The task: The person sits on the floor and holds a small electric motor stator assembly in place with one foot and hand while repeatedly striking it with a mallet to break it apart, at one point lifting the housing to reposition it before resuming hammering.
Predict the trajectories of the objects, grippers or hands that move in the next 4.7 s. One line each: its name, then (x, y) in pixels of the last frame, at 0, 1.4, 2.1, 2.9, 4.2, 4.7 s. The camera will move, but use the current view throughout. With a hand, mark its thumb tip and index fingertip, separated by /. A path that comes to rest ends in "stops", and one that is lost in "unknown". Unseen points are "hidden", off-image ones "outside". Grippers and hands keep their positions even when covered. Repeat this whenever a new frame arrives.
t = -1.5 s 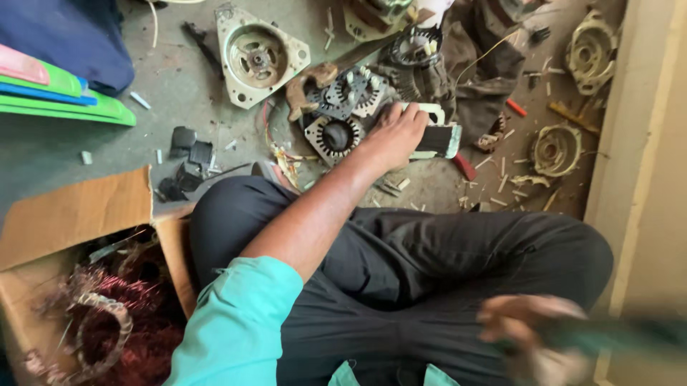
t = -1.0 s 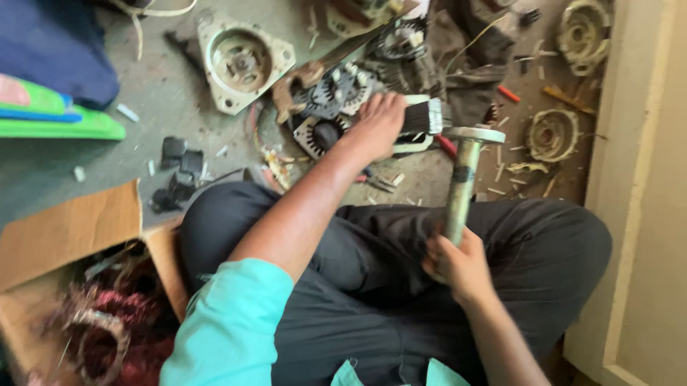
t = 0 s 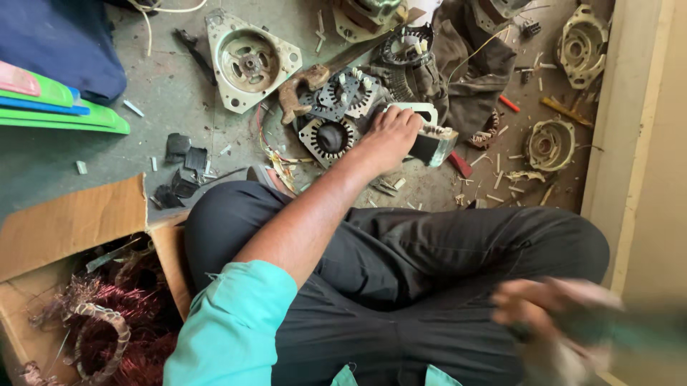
flanged metal shaft mallet: (612, 325) (546, 221) (491, 202) (548, 221) (533, 189) (590, 324)
dark laminated motor stator core: (425, 143) (424, 129) stops
left hand: (400, 146)/(416, 123) (403, 146)/(413, 120) (398, 149)/(410, 124) (394, 153)/(410, 120) (402, 135)/(419, 102) (400, 138)/(417, 95)
right hand: (530, 303)/(549, 280) (500, 266)/(503, 241) (467, 257)/(466, 240) (489, 263)/(501, 235) (465, 220)/(468, 206) (627, 323)/(615, 318)

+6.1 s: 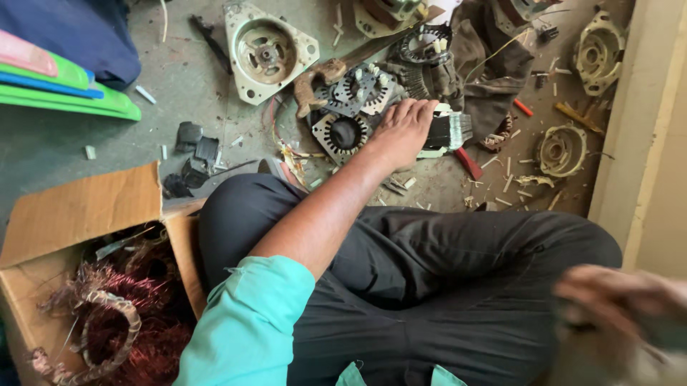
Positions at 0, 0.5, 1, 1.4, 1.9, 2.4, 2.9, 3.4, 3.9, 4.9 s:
flanged metal shaft mallet: hidden (512, 184) (634, 272) (600, 221) (474, 173) (536, 215) (638, 285) (483, 183) (485, 191) (487, 207)
left hand: (415, 133)/(433, 98) (406, 157)/(444, 111) (404, 149)/(430, 108) (408, 148)/(422, 119) (404, 148)/(425, 114) (406, 153)/(420, 116) (407, 149)/(428, 116) (407, 145)/(428, 112) (406, 152)/(424, 116) (407, 153)/(425, 116)
right hand: (589, 309)/(596, 296) (475, 233)/(478, 215) (520, 234)/(537, 224) (510, 274)/(514, 257) (451, 217)/(453, 207) (608, 292)/(620, 291) (517, 282)/(536, 258) (451, 226)/(452, 217) (581, 294)/(602, 287) (452, 258)/(455, 240)

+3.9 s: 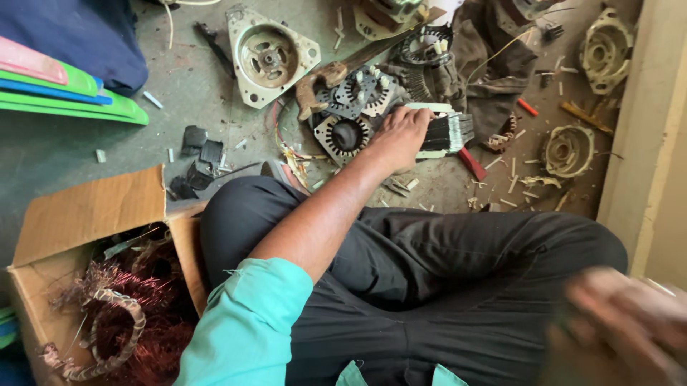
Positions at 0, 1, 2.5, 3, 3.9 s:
flanged metal shaft mallet: (488, 192) (490, 208) (532, 212) (544, 223) (471, 182)
left hand: (409, 153)/(427, 117) (411, 154)/(428, 117) (409, 156)/(429, 103) (406, 158)/(427, 105) (417, 170)/(429, 103)
right hand: (583, 296)/(604, 289) (455, 259)/(458, 241) (487, 253)/(486, 240) (458, 224)/(469, 216) (448, 226)/(446, 219)

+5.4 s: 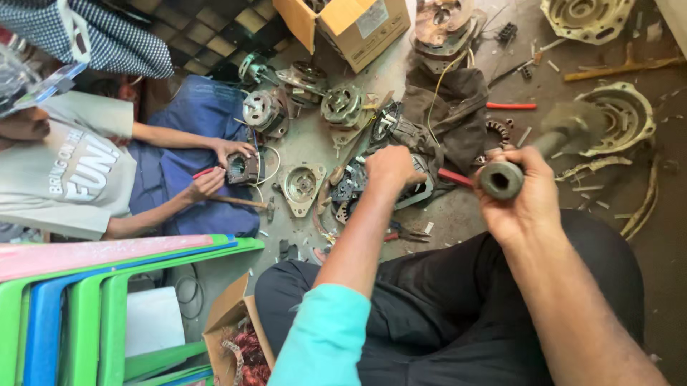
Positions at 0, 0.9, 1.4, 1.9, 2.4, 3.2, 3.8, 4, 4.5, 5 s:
flanged metal shaft mallet: (542, 148) (529, 158) (530, 162) (519, 140) (495, 150) (503, 149) (541, 147) (540, 144) (513, 142) (502, 151)
dark laminated motor stator core: (409, 169) (396, 180) (386, 199) (379, 216) (358, 213) (359, 204) (399, 186) (415, 181) (404, 179) (417, 174)
left hand: (423, 179)/(402, 164) (404, 197)/(385, 176) (394, 214)/(378, 195) (355, 229)/(359, 205) (324, 222)/(337, 195) (330, 217)/(347, 208) (406, 200)/(395, 185) (420, 199)/(410, 181) (398, 178)/(394, 164) (410, 171)/(407, 168)
right hand: (508, 154)/(509, 151) (526, 141)/(526, 138) (519, 147)/(519, 142) (504, 161)/(501, 155) (487, 184)/(484, 171) (498, 182)/(494, 174) (536, 169)/(533, 164) (536, 170)/(532, 168) (505, 168)/(504, 163) (489, 168)/(489, 164)

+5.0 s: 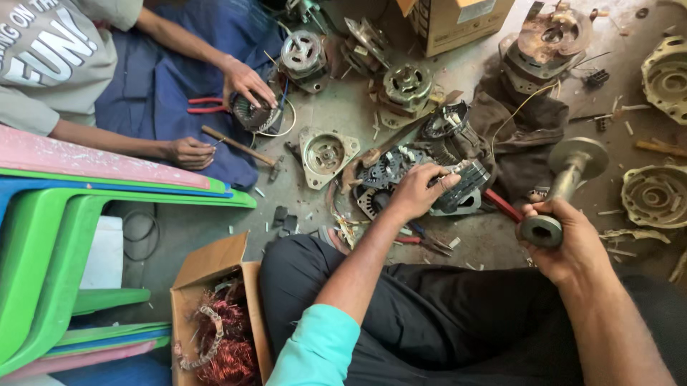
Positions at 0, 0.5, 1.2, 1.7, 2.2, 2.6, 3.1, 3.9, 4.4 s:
flanged metal shaft mallet: (560, 192) (548, 194) (554, 194) (571, 187) (541, 187) (524, 190) (532, 194) (530, 192) (540, 193)
dark laminated motor stator core: (458, 184) (465, 186) (485, 183) (477, 181) (470, 178) (473, 176) (471, 187) (451, 181) (469, 181)
left hand: (456, 179)/(446, 174) (454, 179)/(454, 174) (473, 165)/(473, 171) (481, 180)/(467, 173) (488, 196)/(461, 167) (479, 190)/(477, 165) (449, 200)/(464, 166) (451, 200)/(443, 157) (460, 203)/(464, 154)
right hand: (541, 205)/(538, 200) (534, 215)/(525, 208) (576, 193)/(562, 175) (591, 186)/(567, 180) (544, 202)/(534, 186) (515, 212)/(511, 203) (527, 215)/(521, 204) (522, 211)/(519, 201) (535, 219)/(529, 204)

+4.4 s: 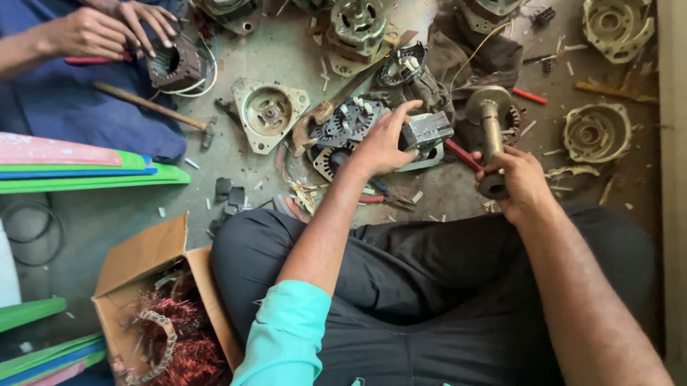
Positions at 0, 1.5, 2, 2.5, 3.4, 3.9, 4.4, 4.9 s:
flanged metal shaft mallet: (492, 139) (526, 224) (592, 292) (496, 206) (589, 265) (474, 196) (536, 252) (642, 345)
dark laminated motor stator core: (425, 132) (443, 135) (439, 137) (434, 138) (441, 135) (438, 136) (441, 137) (442, 133)
left hand: (416, 156)/(419, 102) (421, 146)/(429, 114) (410, 156)/(428, 122) (405, 153)/(421, 127) (410, 153)/(426, 121) (411, 145)/(426, 117) (410, 150)/(426, 122) (411, 146)/(425, 112)
right hand: (488, 166)/(481, 151) (482, 257)/(488, 231) (523, 288)/(554, 265) (464, 243)/(471, 235) (499, 286)/(512, 269) (451, 240)/(454, 238) (584, 293)/(602, 292) (581, 329)/(581, 288)

